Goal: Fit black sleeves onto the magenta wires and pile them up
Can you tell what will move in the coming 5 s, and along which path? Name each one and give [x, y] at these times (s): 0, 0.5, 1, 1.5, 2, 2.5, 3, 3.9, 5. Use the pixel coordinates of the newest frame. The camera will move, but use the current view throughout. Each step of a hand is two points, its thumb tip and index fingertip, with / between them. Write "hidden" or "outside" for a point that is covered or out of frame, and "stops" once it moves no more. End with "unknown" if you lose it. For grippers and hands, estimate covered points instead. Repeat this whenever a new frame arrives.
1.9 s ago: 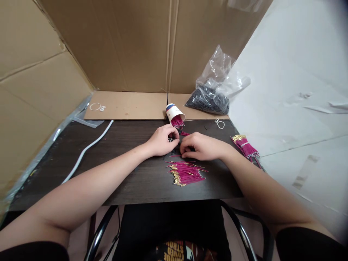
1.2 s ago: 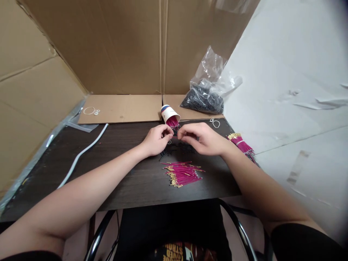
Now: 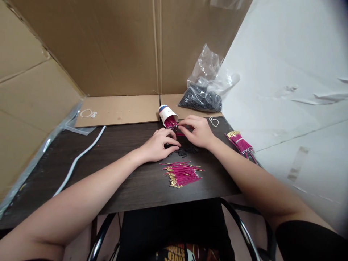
magenta wire: [178, 125] [178, 128] [177, 132] [177, 133] [177, 133] [176, 134] [176, 135] [178, 130] [180, 136]
left hand: [178, 148]/[180, 148] [173, 139]/[173, 139] [172, 134]/[171, 134] [172, 135]/[171, 135] [172, 135]/[171, 135] [173, 136]/[172, 136] [174, 136]/[173, 136] [169, 139]/[170, 139] [173, 145]/[175, 144]
right hand: [180, 127]/[177, 128] [183, 129]/[183, 133] [182, 133]/[183, 137] [182, 134]/[182, 137] [182, 134]/[182, 138] [180, 136]/[180, 139] [179, 135]/[179, 139] [180, 132]/[178, 131] [184, 139]/[187, 139]

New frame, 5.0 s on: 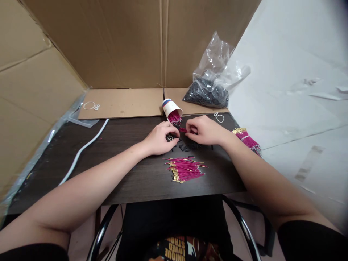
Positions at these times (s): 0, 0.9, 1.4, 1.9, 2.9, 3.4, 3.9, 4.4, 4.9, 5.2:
magenta wire: [181, 159] [173, 157] [182, 131] [182, 128] [182, 129] [180, 129] stops
left hand: [177, 139]/[178, 138] [177, 136]/[177, 138] [177, 132]/[176, 134] [176, 129]/[177, 125] [177, 131]/[175, 126] stops
right hand: [188, 134]/[191, 134] [181, 156]/[181, 159] [187, 133]/[188, 135] [188, 128]/[188, 130] [186, 129]/[187, 131] [184, 130]/[185, 133] [182, 130]/[183, 133] stops

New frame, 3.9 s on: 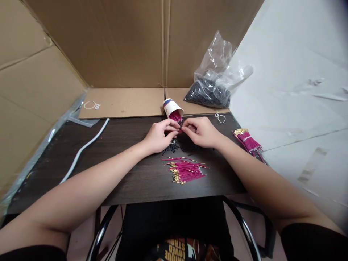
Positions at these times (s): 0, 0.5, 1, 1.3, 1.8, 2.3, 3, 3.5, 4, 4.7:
magenta wire: hidden hidden hidden hidden [177, 158] [177, 158] [177, 158] [175, 158] [175, 158] [173, 150]
left hand: [177, 133]/[179, 129] [178, 133]/[178, 128] [178, 133]/[178, 128] [178, 133]/[177, 128] [174, 135]/[176, 126] [176, 140]/[176, 139] [179, 140]/[180, 141] [176, 136]/[176, 136] [176, 134]/[176, 135] [177, 132]/[176, 133]
right hand: [183, 130]/[184, 133] [183, 130]/[184, 132] [182, 129]/[183, 132] [182, 130]/[183, 132] [188, 126]/[187, 127] [186, 130]/[185, 131] [190, 148]/[192, 147] [182, 159]/[184, 161] [183, 157]/[183, 159] [184, 142]/[178, 148]

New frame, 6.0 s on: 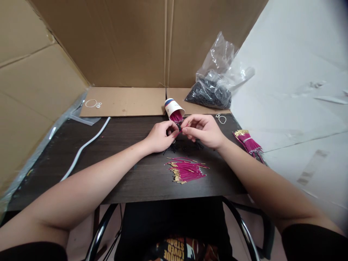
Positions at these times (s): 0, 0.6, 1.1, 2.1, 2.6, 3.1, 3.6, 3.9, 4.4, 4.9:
magenta wire: [183, 128] [187, 118] [183, 125] [183, 127] [181, 129] [181, 129] [181, 130] [181, 129] [183, 127] [184, 127]
left hand: [179, 133]/[177, 134] [175, 126]/[175, 128] [175, 126]/[175, 127] [176, 127]/[175, 128] stops
right hand: [180, 132]/[182, 128] [187, 121]/[187, 126] [186, 128]/[186, 133] [186, 130]/[189, 135] [185, 132]/[186, 136] [184, 131]/[186, 137] [183, 131]/[183, 136] [183, 131]/[183, 135] [184, 130]/[185, 133] [185, 129]/[186, 131]

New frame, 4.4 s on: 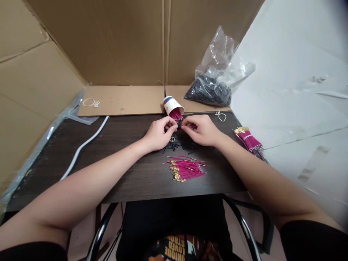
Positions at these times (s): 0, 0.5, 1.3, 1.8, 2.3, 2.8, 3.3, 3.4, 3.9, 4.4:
magenta wire: hidden hidden [178, 157] [178, 157] [178, 157] [177, 157] [177, 152] [177, 149] [177, 135] [182, 124]
left hand: [176, 127]/[176, 128] [175, 127]/[175, 128] [172, 134]/[172, 133] [176, 137]/[176, 136] [176, 137]/[177, 138] [175, 132]/[175, 134] [176, 131]/[176, 131] [176, 131]/[178, 130] [176, 129]/[179, 130] [176, 127]/[177, 127]
right hand: [183, 128]/[185, 131] [184, 127]/[185, 129] [187, 127]/[186, 129] [186, 130]/[186, 130] [189, 140]/[191, 140] [185, 154]/[185, 157] [183, 150]/[188, 152] [184, 148]/[188, 150] [184, 139]/[178, 146] [185, 125]/[183, 125]

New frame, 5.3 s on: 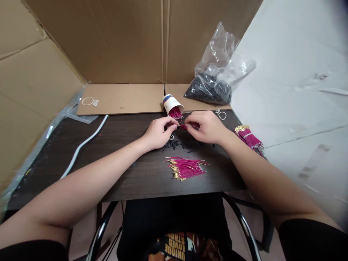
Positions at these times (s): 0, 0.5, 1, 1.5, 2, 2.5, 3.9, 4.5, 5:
magenta wire: hidden hidden [178, 157] [178, 157] [178, 157] [178, 157] [183, 135] [186, 125] [186, 124]
left hand: [175, 126]/[178, 127] [176, 127]/[179, 127] [176, 128]/[178, 124] [173, 129]/[174, 123] [174, 131]/[175, 128] [183, 144]/[184, 143] [177, 126]/[176, 128] stops
right hand: [187, 127]/[187, 129] [186, 127]/[185, 130] [186, 125]/[183, 126] [185, 127]/[182, 127] [190, 131]/[192, 132] [190, 152]/[192, 152] [190, 136]/[189, 138] [193, 125]/[189, 127] [194, 124]/[190, 126]

